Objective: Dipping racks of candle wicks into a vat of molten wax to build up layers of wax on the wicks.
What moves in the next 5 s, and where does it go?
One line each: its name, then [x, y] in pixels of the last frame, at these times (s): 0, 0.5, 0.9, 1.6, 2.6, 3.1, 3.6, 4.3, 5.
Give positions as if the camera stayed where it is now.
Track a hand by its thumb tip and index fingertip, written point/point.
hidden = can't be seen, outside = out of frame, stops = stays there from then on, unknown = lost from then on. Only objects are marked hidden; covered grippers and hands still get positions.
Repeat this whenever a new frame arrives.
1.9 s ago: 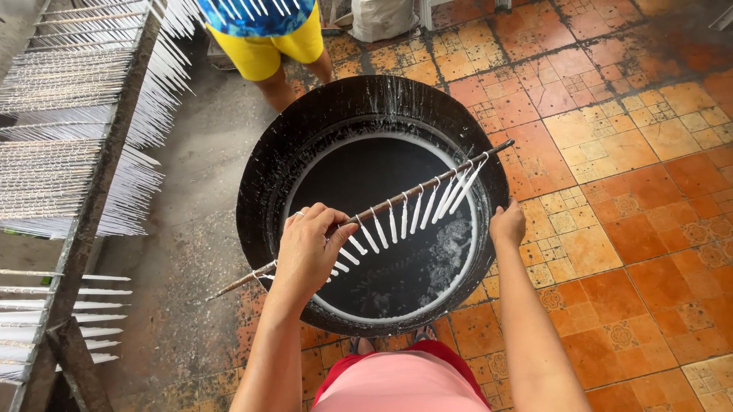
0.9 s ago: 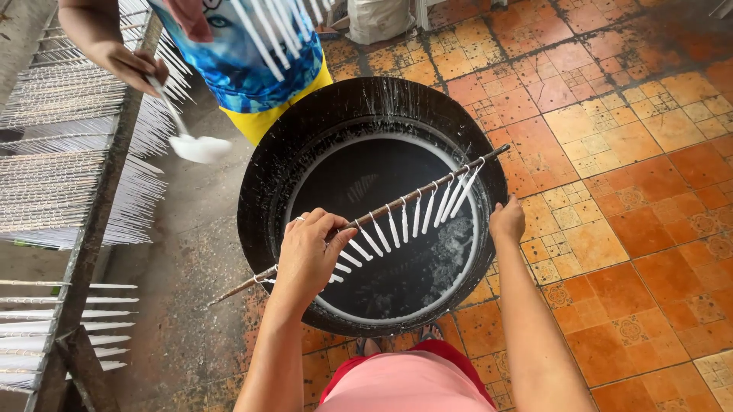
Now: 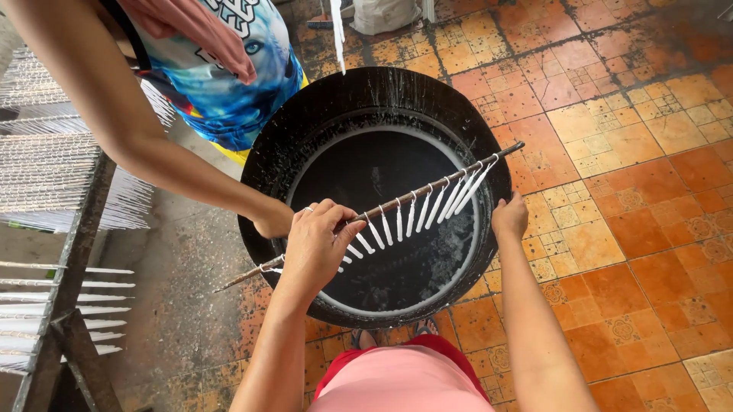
wooden rod with hanging white candles: [377, 214] [374, 216] [373, 219] [372, 219] [381, 233] [369, 223] [366, 177] [376, 196] [373, 192]
left hand: [364, 221]/[359, 224] [362, 222]/[357, 225] [364, 226]/[358, 227] [364, 226]/[358, 228] [371, 239]/[364, 239] [367, 225]/[361, 224] [354, 190]/[349, 187] [370, 204]/[365, 201] [369, 196]/[362, 194]

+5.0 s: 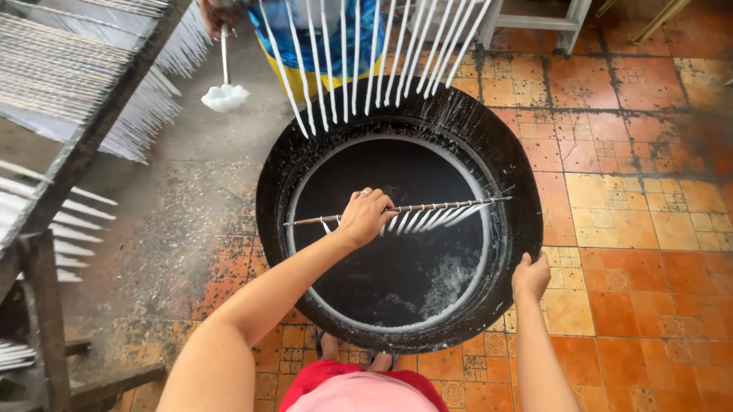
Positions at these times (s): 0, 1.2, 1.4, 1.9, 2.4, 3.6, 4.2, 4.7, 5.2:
wooden rod with hanging white candles: [400, 212] [440, 232] [439, 236] [437, 243] [408, 222] [388, 211] [410, 224] [463, 209] [497, 207]
left hand: [395, 214]/[388, 210] [443, 235]/[422, 222] [436, 239]/[418, 228] [435, 252]/[416, 240] [404, 225]/[394, 220] [385, 217]/[379, 212] [402, 225]/[393, 219] [446, 210]/[427, 201] [491, 196]/[459, 184]

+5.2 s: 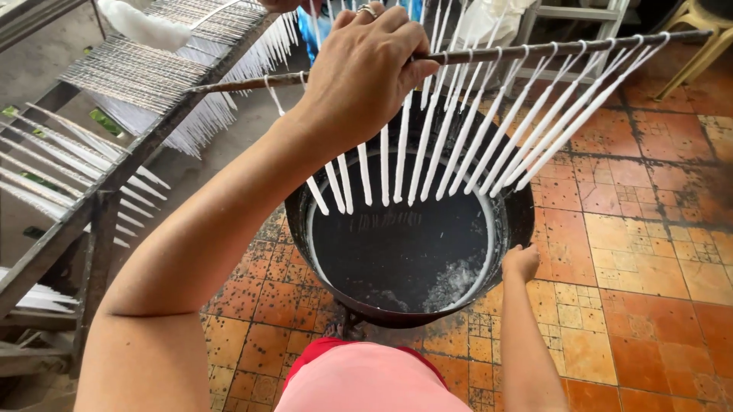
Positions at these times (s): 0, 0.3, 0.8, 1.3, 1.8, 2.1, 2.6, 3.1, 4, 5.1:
wooden rod with hanging white candles: [441, 74] [440, 85] [426, 148] [404, 196] [395, 206] [406, 176] [459, 52] [452, 79] [441, 126] [414, 165]
left hand: [437, 65]/[418, 58] [440, 73]/[421, 68] [418, 144]/[407, 139] [395, 201]/[391, 196] [392, 208]/[388, 204] [400, 176]/[394, 171] [455, 42]/[440, 37] unknown
right hand: [523, 248]/[525, 250] [524, 247]/[528, 249] [524, 249]/[529, 251] [525, 250]/[532, 249] [527, 246]/[534, 246] [526, 247]/[533, 246] [523, 244]/[529, 245] [526, 244]/[529, 246] [573, 137]/[615, 109] [464, 168]/[465, 152]

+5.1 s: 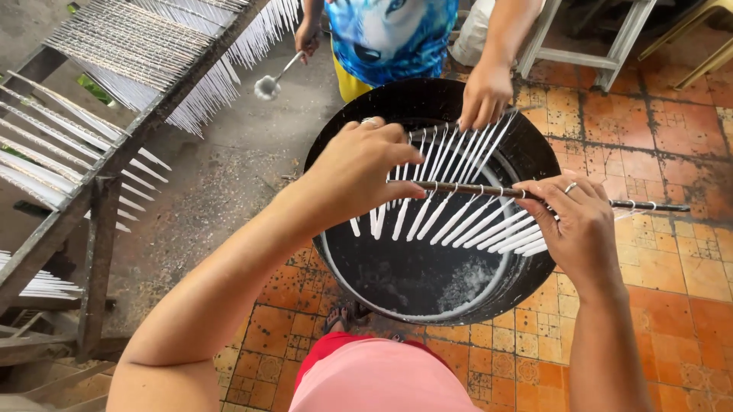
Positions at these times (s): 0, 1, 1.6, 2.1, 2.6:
wooden rod with hanging white candles: [464, 196] [462, 162] [456, 169] [452, 197] [448, 223]
left hand: [424, 197]/[414, 172] [451, 160]/[448, 151] [443, 166]/[437, 160] [440, 197]/[434, 192] [436, 226]/[430, 221]
right hand: [519, 201]/[522, 183] [548, 259]/[581, 261] [536, 272]/[550, 268] [535, 272]/[545, 269] [534, 273]/[544, 270]

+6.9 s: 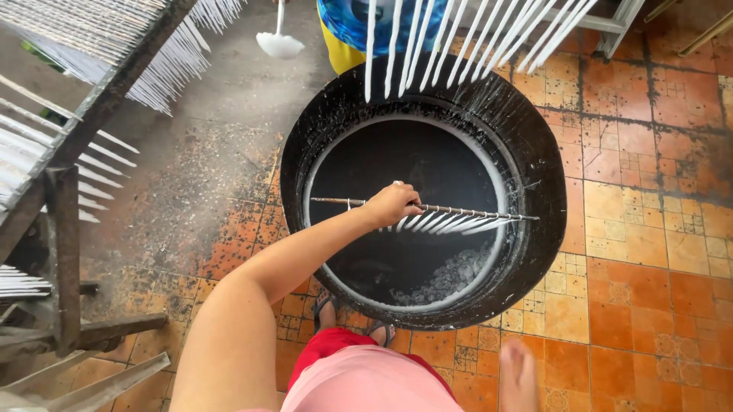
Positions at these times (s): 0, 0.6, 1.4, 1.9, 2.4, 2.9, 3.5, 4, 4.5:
wooden rod with hanging white candles: [424, 212] [476, 205] [529, 82] [568, 52] [636, 87] [473, 150] [414, 193] [434, 176] [472, 153]
left hand: [421, 212]/[416, 207] [464, 210]/[451, 202] [488, 97]/[481, 75] unknown

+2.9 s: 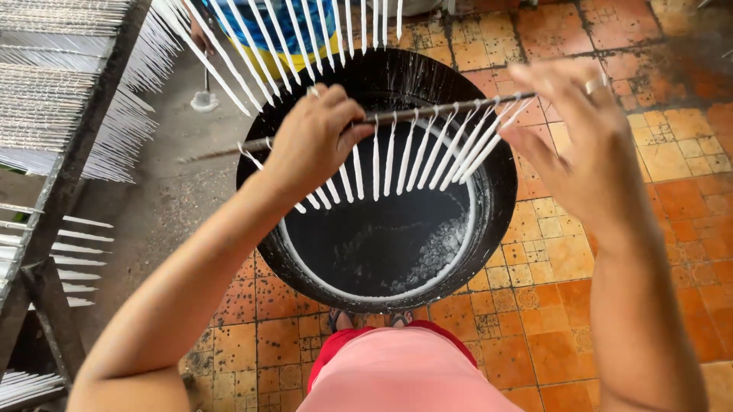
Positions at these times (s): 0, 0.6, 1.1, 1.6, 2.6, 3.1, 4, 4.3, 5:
wooden rod with hanging white candles: [380, 126] [372, 183] [371, 161] [374, 129] hidden hidden outside outside outside
left hand: [371, 129]/[361, 124] [369, 186]/[365, 183] [364, 162]/[357, 160] [368, 131]/[351, 132] unknown
right hand: [497, 134]/[510, 78] [530, 302]/[534, 286] [492, 282]/[486, 277] [427, 289]/[423, 292] [282, 341]/[285, 350] unknown

